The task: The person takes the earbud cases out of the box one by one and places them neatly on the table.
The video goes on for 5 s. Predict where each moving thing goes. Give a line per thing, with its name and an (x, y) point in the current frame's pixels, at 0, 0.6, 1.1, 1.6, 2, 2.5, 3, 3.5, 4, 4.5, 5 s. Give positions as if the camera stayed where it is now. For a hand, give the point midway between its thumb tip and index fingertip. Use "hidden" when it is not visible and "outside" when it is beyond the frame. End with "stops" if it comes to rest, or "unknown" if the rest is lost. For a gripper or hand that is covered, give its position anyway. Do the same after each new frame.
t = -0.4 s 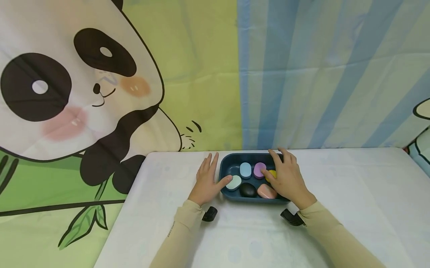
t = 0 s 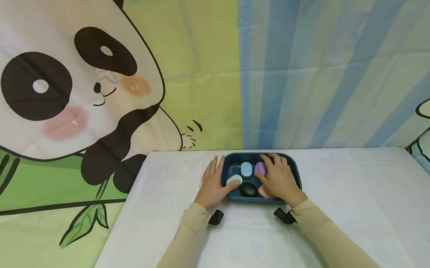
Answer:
purple earbud case: (261, 169) (261, 169) (259, 169) (258, 170) (260, 169) (264, 168) (276, 163) (291, 160) (304, 160) (307, 164) (307, 167)
right hand: (258, 164) (254, 168) (254, 171) (254, 171) (256, 168) (260, 168) (273, 162) (288, 159) (302, 158) (305, 162) (304, 167)

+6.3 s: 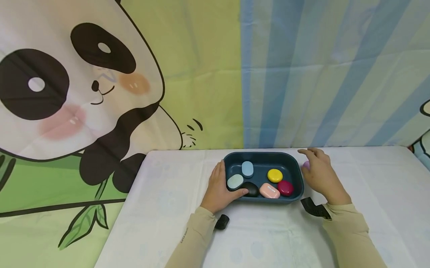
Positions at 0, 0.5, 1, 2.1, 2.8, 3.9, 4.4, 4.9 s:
light blue earbud case: (247, 169) (247, 169) (247, 169) (246, 168) (248, 169) (253, 169) (262, 166) (271, 164)
right hand: (301, 159) (277, 162) (256, 166) (241, 171) (244, 171) (248, 169) (258, 165) (267, 164)

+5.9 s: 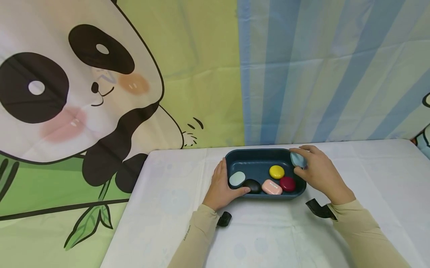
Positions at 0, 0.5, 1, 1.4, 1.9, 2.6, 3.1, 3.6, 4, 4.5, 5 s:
light blue earbud case: (298, 159) (314, 159) (324, 159) (329, 162) stops
right hand: (292, 160) (308, 160) (318, 160) (324, 162) (323, 164) (321, 156) (301, 156) (282, 159) (270, 163) (250, 170) (239, 175)

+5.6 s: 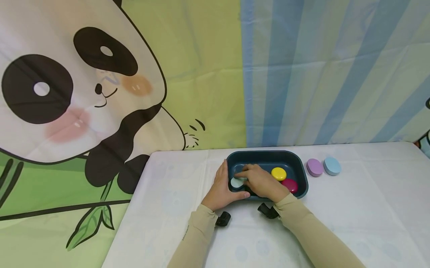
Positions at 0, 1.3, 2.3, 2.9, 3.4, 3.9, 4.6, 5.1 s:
mint green earbud case: (237, 182) (239, 182) (250, 176) (263, 172) (278, 169) (292, 166) (313, 164) (330, 163)
right hand: (238, 181) (233, 186) (244, 178) (259, 174) (275, 171) (289, 169) (309, 167) (326, 167)

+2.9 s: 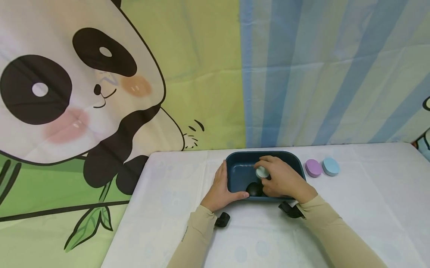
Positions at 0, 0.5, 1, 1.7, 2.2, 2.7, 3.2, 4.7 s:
mint green earbud case: (262, 173) (277, 169) (291, 166) (312, 165) (329, 164) (341, 163) (345, 164) hidden
right hand: (258, 174) (274, 171) (288, 170) (308, 168) (325, 167) (337, 166) (342, 165) (330, 160)

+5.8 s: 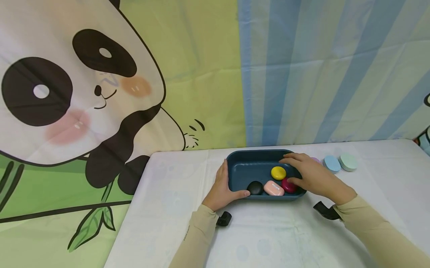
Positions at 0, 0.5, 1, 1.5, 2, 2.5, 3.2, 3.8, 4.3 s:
pink earbud case: (274, 188) (274, 188) (272, 187) (270, 187) (270, 183) (274, 178) (291, 176) (311, 179) (322, 184)
right hand: (284, 173) (271, 182) (268, 188) (267, 187) (265, 184) (270, 178) (287, 176) (306, 180) (318, 184)

